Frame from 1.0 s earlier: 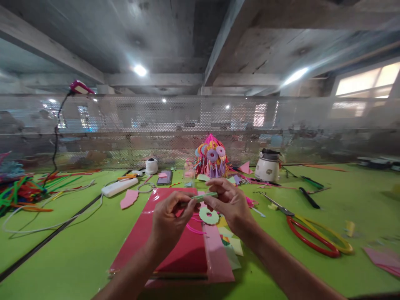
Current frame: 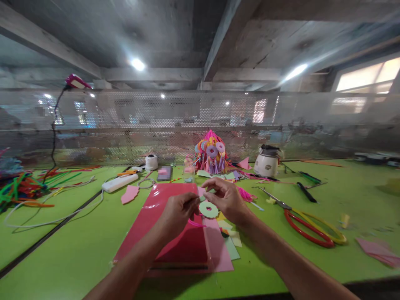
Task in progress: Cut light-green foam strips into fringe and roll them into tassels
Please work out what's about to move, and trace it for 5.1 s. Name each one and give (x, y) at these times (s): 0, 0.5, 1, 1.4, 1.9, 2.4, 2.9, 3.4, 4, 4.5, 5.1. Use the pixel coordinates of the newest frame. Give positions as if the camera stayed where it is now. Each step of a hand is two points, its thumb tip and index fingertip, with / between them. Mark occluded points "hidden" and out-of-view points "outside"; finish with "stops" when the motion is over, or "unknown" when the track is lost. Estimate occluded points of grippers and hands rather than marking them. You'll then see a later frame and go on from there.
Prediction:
light-green foam strip: (204, 196) (205, 192) (205, 197) (200, 198) (200, 198) (203, 198) (205, 196) (204, 196) (204, 195) (193, 199) (191, 207)
left hand: (201, 199)/(201, 208) (202, 198)/(201, 208) (204, 199)/(204, 207) (205, 200)/(201, 209) (203, 198)/(200, 210) (203, 202)/(198, 211) (202, 203)/(200, 209) (203, 199)/(198, 210) (204, 197)/(200, 209) (190, 199)/(188, 208) (194, 201)/(198, 210)
right hand: (204, 194)/(202, 189) (199, 196)/(205, 200) (198, 196)/(206, 202) (200, 191)/(204, 199) (198, 192)/(207, 205) (206, 183)/(212, 200) (205, 183)/(213, 200) (204, 184)/(210, 201) (205, 183)/(211, 201) (197, 204)/(193, 196) (200, 202)/(200, 205)

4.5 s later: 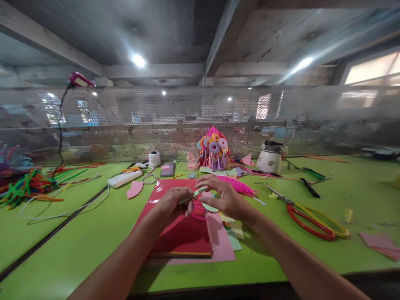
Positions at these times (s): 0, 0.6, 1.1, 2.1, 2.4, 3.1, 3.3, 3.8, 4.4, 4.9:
light-green foam strip: (196, 193) (195, 201) (200, 204) (204, 202) (207, 200) (205, 199) (206, 199) (205, 194) stops
left hand: (193, 193)/(192, 202) (198, 195)/(201, 203) (205, 198)/(205, 208) (211, 205)/(211, 212) (211, 203)/(211, 210) (210, 202)/(208, 210) (211, 201)/(210, 210) (208, 196)/(207, 208) (205, 199)/(207, 209) (204, 196)/(207, 205)
right hand: (200, 198)/(196, 190) (203, 196)/(203, 199) (203, 198)/(206, 201) (204, 202)/(207, 200) (209, 196)/(209, 198) (206, 195)/(203, 188) (205, 196)/(205, 191) (207, 196)/(203, 191) (207, 194)/(204, 198) (205, 191)/(204, 195)

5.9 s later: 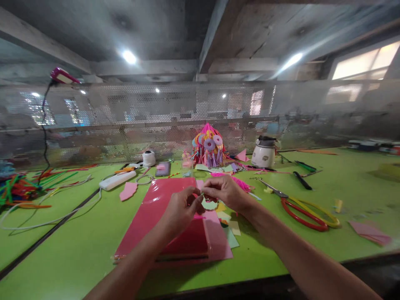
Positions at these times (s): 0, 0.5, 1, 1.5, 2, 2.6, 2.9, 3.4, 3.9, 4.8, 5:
light-green foam strip: (201, 194) (198, 194) (195, 180) (190, 184) (199, 191) stops
left hand: (204, 196)/(206, 201) (201, 199)/(202, 205) (193, 189)/(191, 183) (191, 184)/(197, 184) (202, 192)/(203, 201) (200, 196)/(198, 208) (202, 196)/(199, 204) (199, 199)/(203, 202) (201, 199)/(202, 204) (199, 194)/(202, 201) (200, 194)/(201, 203)
right hand: (201, 191)/(203, 197) (196, 192)/(203, 198) (205, 175)/(209, 183) (195, 195)/(195, 197) (203, 183)/(204, 194) (203, 192)/(200, 187) (204, 191)/(196, 184) (204, 192)/(197, 188) (207, 193)/(201, 190) (201, 186)/(205, 190) (201, 185)/(206, 189)

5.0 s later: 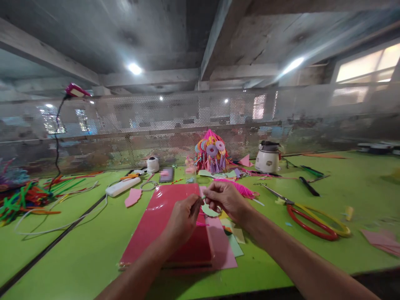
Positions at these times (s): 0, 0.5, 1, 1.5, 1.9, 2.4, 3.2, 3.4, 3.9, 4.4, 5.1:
right hand: (203, 191)/(208, 196) (200, 190)/(206, 199) (201, 192)/(208, 198) (203, 194)/(207, 197) (203, 194)/(209, 199) (204, 191)/(206, 197) (203, 186)/(202, 195) (202, 191)/(205, 197) (197, 196)/(203, 201) (199, 193)/(207, 202) (199, 197)/(206, 205)

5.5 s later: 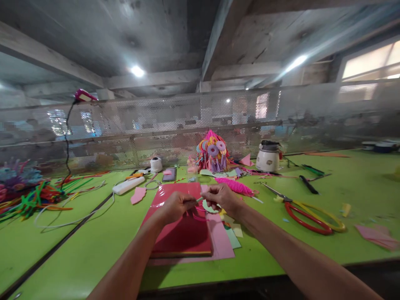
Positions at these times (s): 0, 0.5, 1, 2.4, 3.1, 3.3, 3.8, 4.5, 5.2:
left hand: (200, 203)/(199, 213) (197, 200)/(196, 210) (196, 199)/(196, 208) (201, 201)/(202, 208) (201, 202)/(199, 210) (200, 200)/(196, 209) (199, 199)/(195, 207) (196, 198)/(191, 207) (198, 201)/(194, 210)
right hand: (200, 194)/(207, 200) (204, 192)/(209, 200) (204, 191)/(209, 198) (200, 195)/(209, 205) (199, 200)/(204, 206) (200, 196)/(211, 202) (200, 196)/(209, 204) (204, 194)/(207, 200) (201, 200)/(207, 209)

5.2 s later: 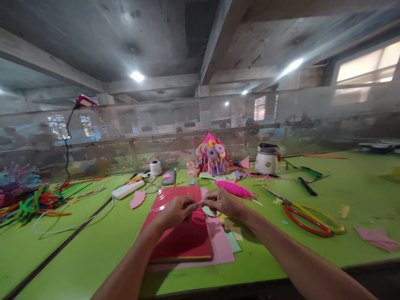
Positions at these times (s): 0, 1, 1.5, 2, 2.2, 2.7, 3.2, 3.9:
light-green foam strip: (199, 204) (198, 204) (197, 205) (195, 203) (191, 200) stops
left hand: (198, 204)/(194, 213) (198, 205)/(195, 214) (197, 205)/(193, 214) (198, 205)/(194, 211) (195, 200)/(195, 204) (192, 197)/(191, 197) (193, 200)/(190, 195) (191, 201)/(188, 194)
right hand: (201, 204)/(207, 213) (200, 202)/(204, 211) (199, 202)/(204, 212) (200, 200)/(202, 204) (199, 201)/(201, 204) (197, 199)/(200, 206) (197, 199)/(200, 207) (198, 202)/(194, 204)

